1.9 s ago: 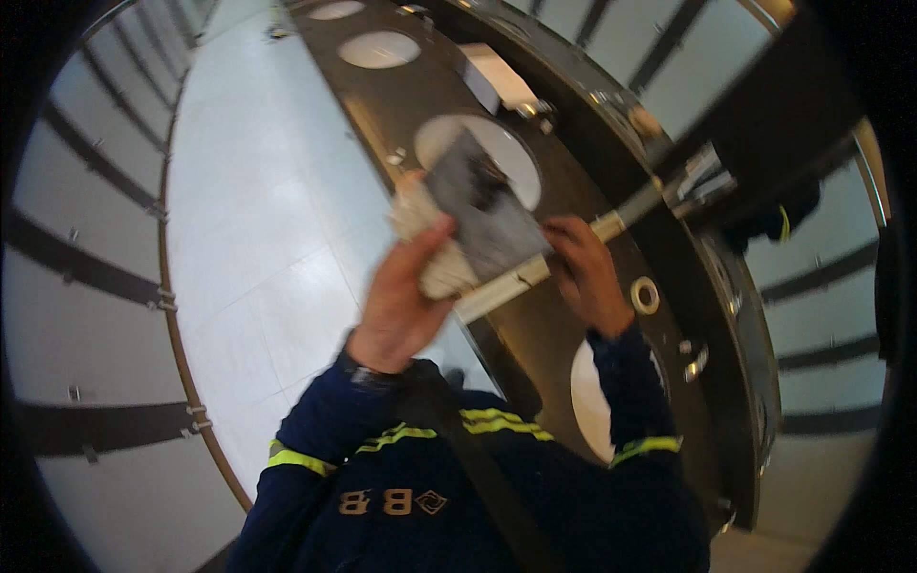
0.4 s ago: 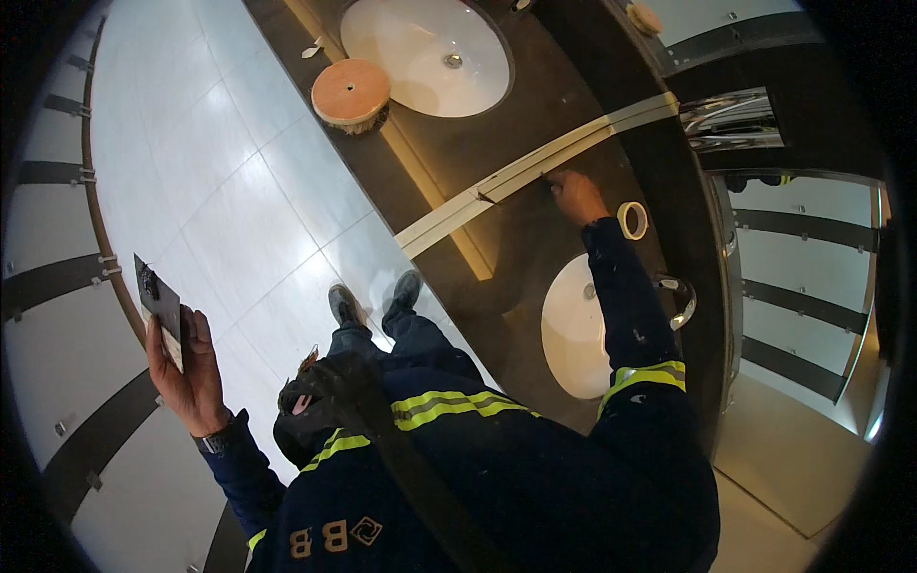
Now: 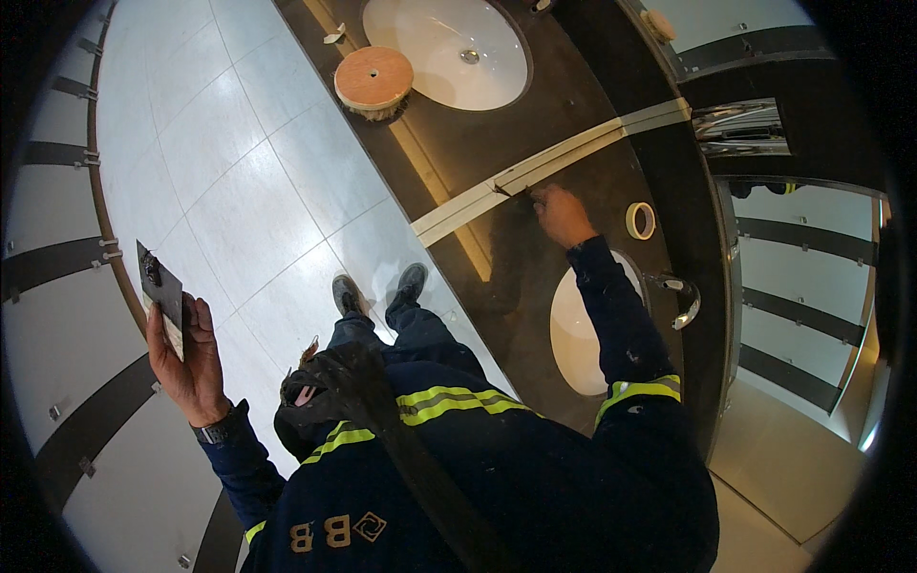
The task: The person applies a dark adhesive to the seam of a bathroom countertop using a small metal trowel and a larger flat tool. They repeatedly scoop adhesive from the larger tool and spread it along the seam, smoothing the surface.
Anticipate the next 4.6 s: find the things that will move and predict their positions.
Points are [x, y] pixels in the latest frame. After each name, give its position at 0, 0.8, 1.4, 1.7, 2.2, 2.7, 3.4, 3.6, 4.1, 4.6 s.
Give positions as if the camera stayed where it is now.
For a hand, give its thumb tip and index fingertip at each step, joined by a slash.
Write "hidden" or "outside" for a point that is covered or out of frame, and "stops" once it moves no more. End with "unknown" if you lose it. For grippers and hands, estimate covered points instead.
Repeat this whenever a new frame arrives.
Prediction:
wide metal scraper with wooden grip: [162, 297] [261, 222] [494, 236] [349, 235] [508, 296] [436, 256] [262, 233] [243, 251] [230, 273] [233, 276]
small metal trowel blade: [533, 196] [581, 178] [606, 181] [627, 184] [621, 271] [540, 229] [527, 209] [503, 206] [505, 194] [482, 210]
left hand: [155, 316]/[159, 292] [225, 248]/[240, 208] [467, 258]/[480, 193] [347, 300]/[348, 199] [464, 356]/[465, 317] [370, 258]/[412, 189] [221, 248]/[243, 203] [205, 268]/[221, 232] [201, 294]/[211, 261] [207, 298]/[214, 266]
right hand: [537, 205]/[535, 196] [608, 189]/[590, 173] [548, 244]/[544, 186] [637, 209]/[628, 178] [669, 283]/[644, 255] [585, 291]/[564, 256] [552, 239]/[531, 207] [511, 229]/[508, 202] [515, 218]/[513, 197] [488, 235]/[484, 214]

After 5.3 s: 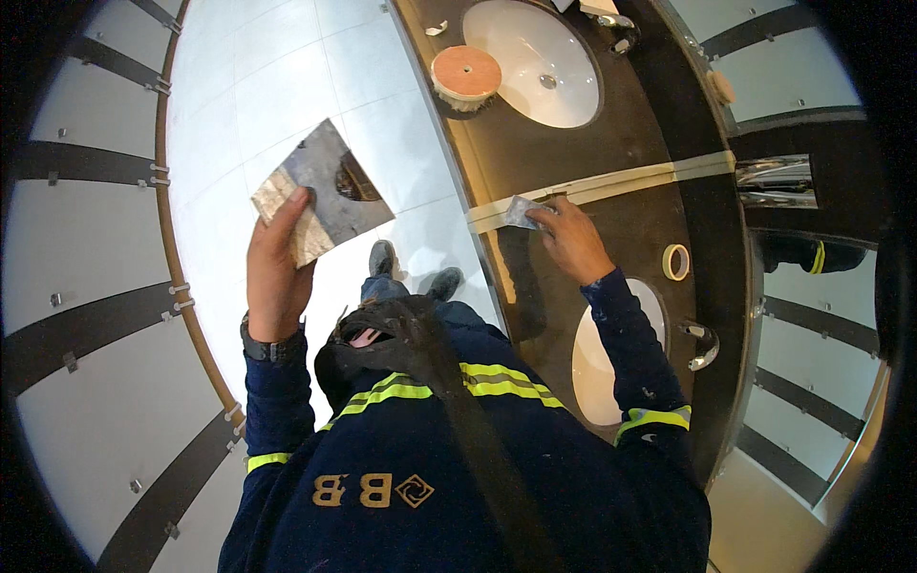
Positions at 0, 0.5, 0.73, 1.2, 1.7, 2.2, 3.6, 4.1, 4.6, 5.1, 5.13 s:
wide metal scraper with wooden grip: [321, 195] [402, 194] [399, 185] [322, 176] [299, 170] [311, 171] [297, 164] [254, 189] [229, 200] [237, 192] [237, 193]
small metal trowel blade: [526, 213] [530, 168] [509, 191] [498, 231] [507, 232] [521, 220] [596, 205] [581, 201] [609, 197] [584, 204] [582, 204]
left hand: [295, 199]/[309, 184] [391, 183]/[405, 177] [385, 178]/[399, 174] [301, 175]/[311, 165] [276, 173]/[286, 162] [286, 169]/[294, 162] [267, 165]/[290, 143] [229, 194]/[246, 177] [205, 206]/[221, 189] [211, 199]/[229, 184] [212, 200]/[229, 184]
right hand: [549, 235]/[536, 213] [581, 197]/[527, 169] [555, 215]/[515, 191] [502, 256]/[503, 231] [511, 256]/[511, 236] [527, 245]/[528, 225] [605, 210]/[606, 198] [588, 205]/[590, 203] [611, 205]/[612, 194] [588, 211]/[588, 198] [586, 212]/[587, 199]

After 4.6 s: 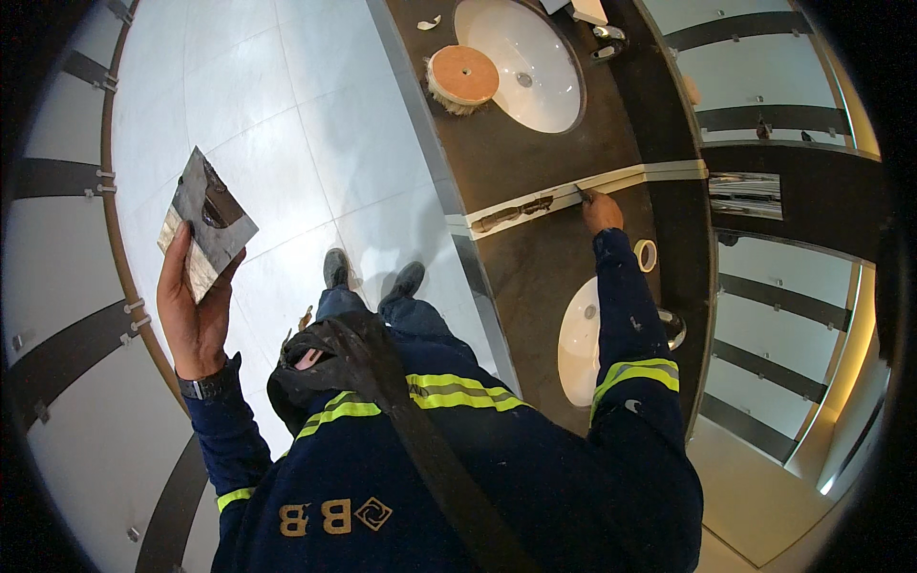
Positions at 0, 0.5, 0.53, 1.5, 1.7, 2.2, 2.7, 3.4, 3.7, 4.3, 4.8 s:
wide metal scraper with wooden grip: [205, 223] [214, 214] [214, 215] [209, 217] [207, 216] [210, 213] [204, 214] [295, 177] [433, 188] [404, 119] [213, 249]
small metal trowel blade: [585, 195] [562, 202] [561, 203] [537, 214] [532, 216] [516, 222] [498, 228] [499, 222] [544, 224] [597, 210] [646, 180]
left hand: [179, 235]/[192, 210] [186, 226]/[202, 203] [186, 227]/[202, 202] [179, 227]/[197, 201] [180, 226]/[195, 201] [182, 224]/[199, 197] [176, 223]/[194, 197] [253, 173]/[284, 152] [392, 162]/[436, 142] [346, 115]/[389, 85] [220, 265]/[211, 237]
right hand: [588, 203]/[587, 192] [566, 209]/[566, 197] [565, 210]/[565, 197] [537, 219]/[539, 207] [533, 221]/[534, 210] [516, 227]/[518, 220] [498, 237]/[501, 223] [531, 243]/[504, 211] [550, 292]/[563, 227] [607, 228]/[606, 215] [650, 186]/[652, 183]

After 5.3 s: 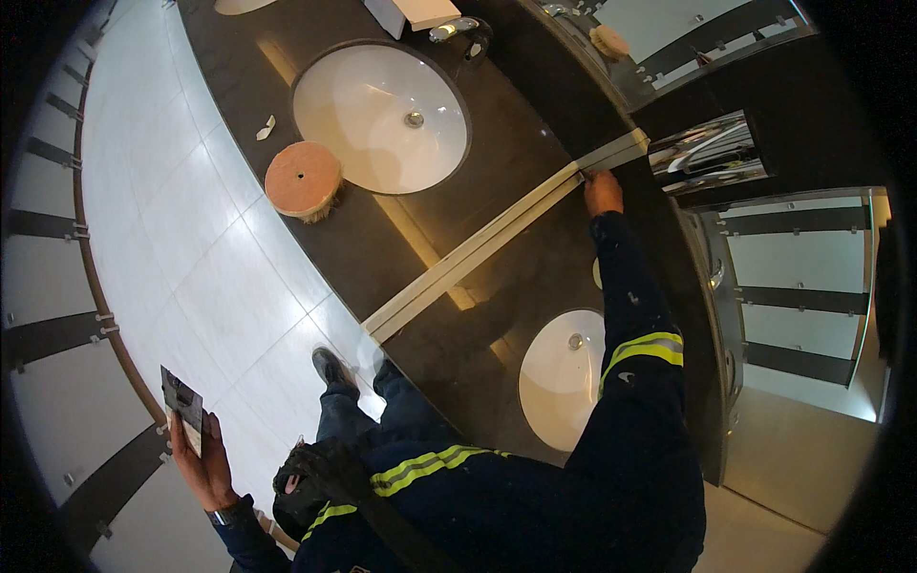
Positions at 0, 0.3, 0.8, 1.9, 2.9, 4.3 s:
wide metal scraper with wooden grip: [183, 408] [189, 405] [195, 406] [171, 423] [163, 423] [148, 431]
small metal trowel blade: [585, 175] [585, 174] [579, 176] [529, 221] [490, 256] [347, 399]
left hand: [178, 420]/[179, 403] [180, 419]/[183, 404] [191, 422]/[191, 403] [164, 438]/[164, 418] [159, 435]/[157, 416] [138, 440]/[139, 415]
right hand: [587, 180]/[591, 175] [586, 179]/[589, 172] [580, 179]/[583, 171] [531, 227]/[534, 215] [492, 264]/[496, 253] [356, 408]/[358, 392]

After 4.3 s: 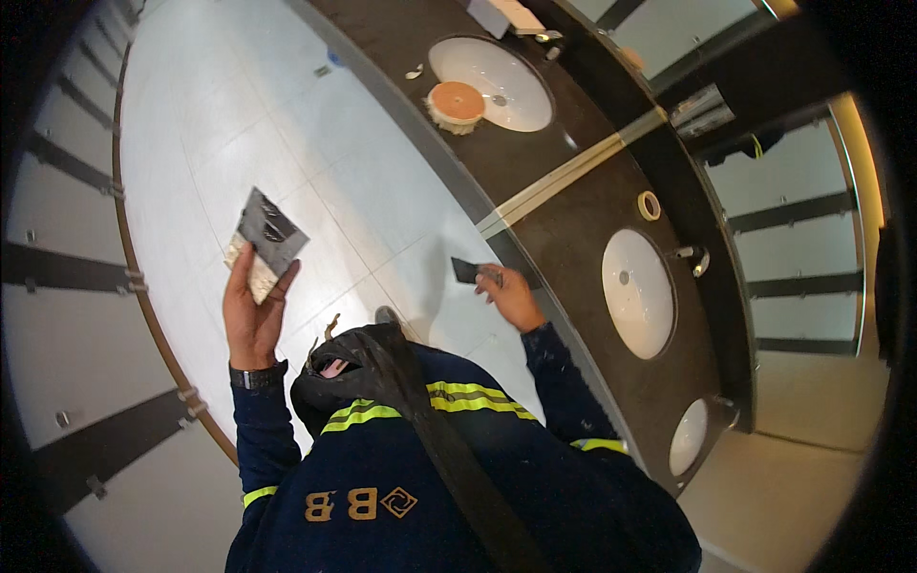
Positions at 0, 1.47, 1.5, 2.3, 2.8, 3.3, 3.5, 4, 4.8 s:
wide metal scraper with wooden grip: [265, 245] [273, 220] [272, 213] [275, 193] [271, 202] [279, 198] [335, 199] [542, 277] [614, 285]
small metal trowel blade: [471, 272] [545, 232] [545, 231] [536, 230] [527, 230] [503, 266] [494, 284] [581, 304] [659, 356]
left hand: [247, 250]/[259, 228] [252, 224]/[265, 210] [253, 220]/[264, 206] [257, 192]/[267, 182] [256, 204]/[263, 193] [275, 206]/[276, 191] [321, 201]/[326, 189] [531, 259]/[542, 254] [596, 310]/[595, 254]
right hand: [483, 275]/[479, 269] [546, 224]/[547, 221] [547, 223]/[547, 220] [541, 221]/[542, 220] [532, 220]/[533, 217] [508, 259]/[507, 259] [510, 286]/[498, 283] [570, 337]/[580, 299] [673, 368]/[666, 354]

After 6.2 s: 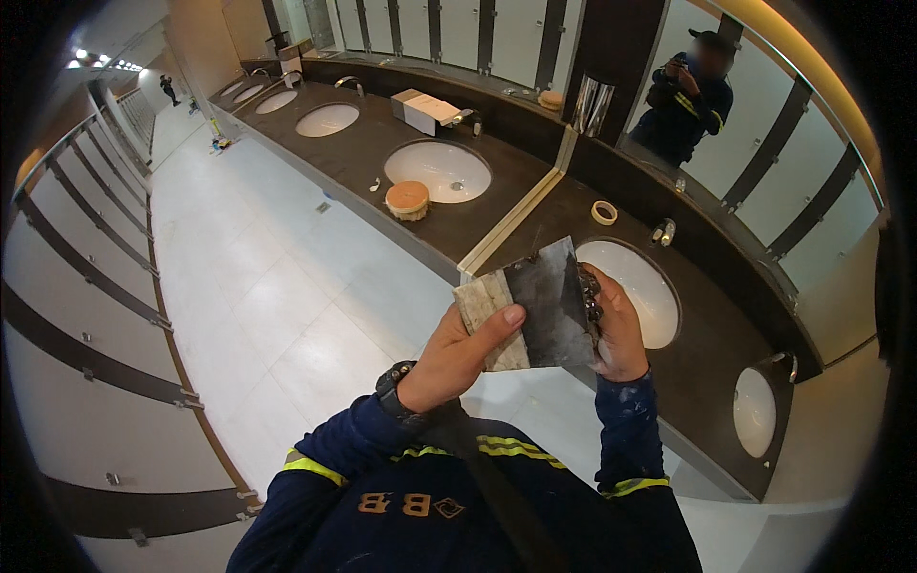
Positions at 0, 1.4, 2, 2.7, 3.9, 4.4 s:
wide metal scraper with wooden grip: [526, 308] [531, 295] [475, 257] [370, 210] [501, 213] [483, 249]
small metal trowel blade: [590, 298] [587, 274] [539, 280] [406, 196] [518, 287] [481, 284]
left hand: [511, 305]/[524, 286] [508, 279]/[526, 264] [468, 271]/[480, 261] [355, 202]/[377, 202] [495, 201]/[508, 204] [478, 244]/[496, 241]
right hand: [585, 284]/[566, 281] [586, 298]/[572, 262] [551, 290]/[545, 293] [413, 208]/[416, 187] [513, 301]/[516, 287] [480, 308]/[474, 286]

